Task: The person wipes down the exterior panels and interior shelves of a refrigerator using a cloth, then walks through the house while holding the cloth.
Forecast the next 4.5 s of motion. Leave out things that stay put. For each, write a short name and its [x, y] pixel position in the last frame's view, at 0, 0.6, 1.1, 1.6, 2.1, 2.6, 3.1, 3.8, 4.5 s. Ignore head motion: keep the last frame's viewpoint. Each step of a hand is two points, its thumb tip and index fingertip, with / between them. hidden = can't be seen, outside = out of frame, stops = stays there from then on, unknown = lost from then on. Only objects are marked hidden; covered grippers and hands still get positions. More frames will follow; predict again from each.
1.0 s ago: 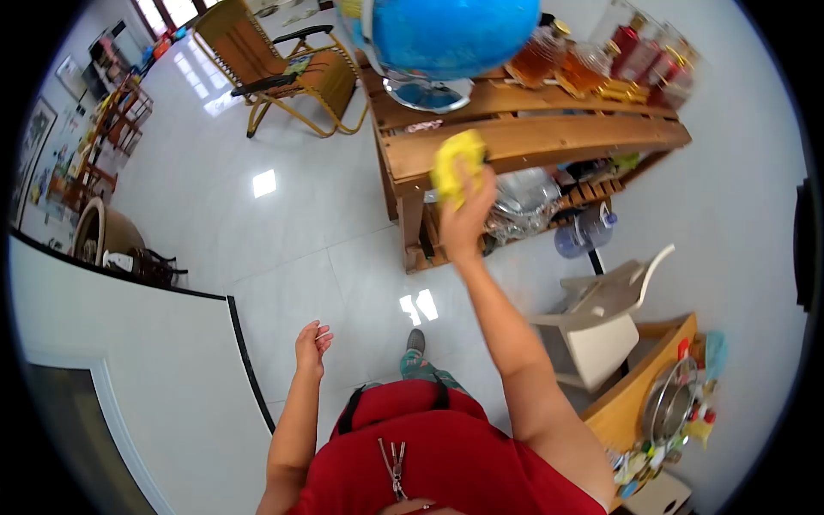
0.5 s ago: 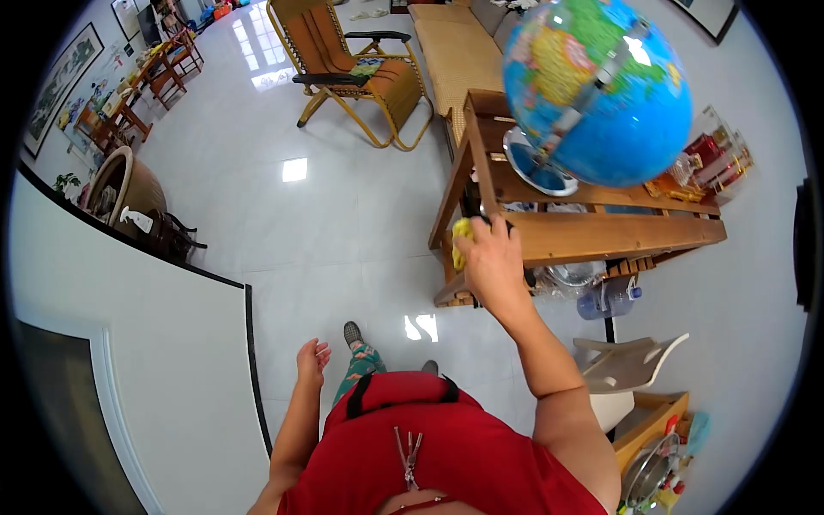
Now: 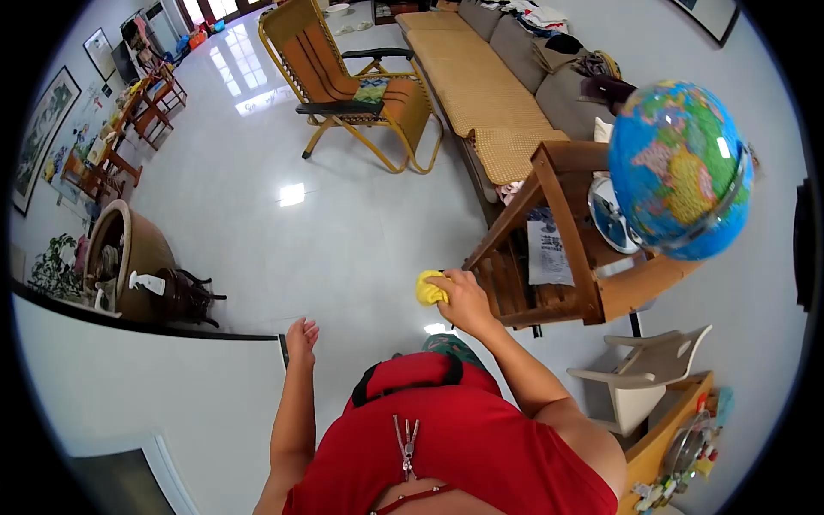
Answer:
yellow cleaning cloth: [430, 287] [346, 143] [259, 119] [238, 86] [208, 64] [223, 49] [243, 31] [246, 49] [295, 72]
left hand: [301, 319]/[305, 318] [274, 279]/[277, 282] [257, 272]/[262, 283] [204, 137]/[205, 141] [200, 157]/[201, 162] [189, 103]/[190, 106] [231, 68]/[232, 70] [254, 71]/[255, 75] [321, 83]/[323, 87]
right hand: [444, 301]/[432, 280] [355, 152]/[346, 135] [266, 122]/[257, 115] [242, 87]/[238, 82] [211, 63]/[210, 60] [223, 50]/[226, 47] [241, 36]/[244, 30] [241, 56]/[247, 48] [289, 75]/[298, 72]

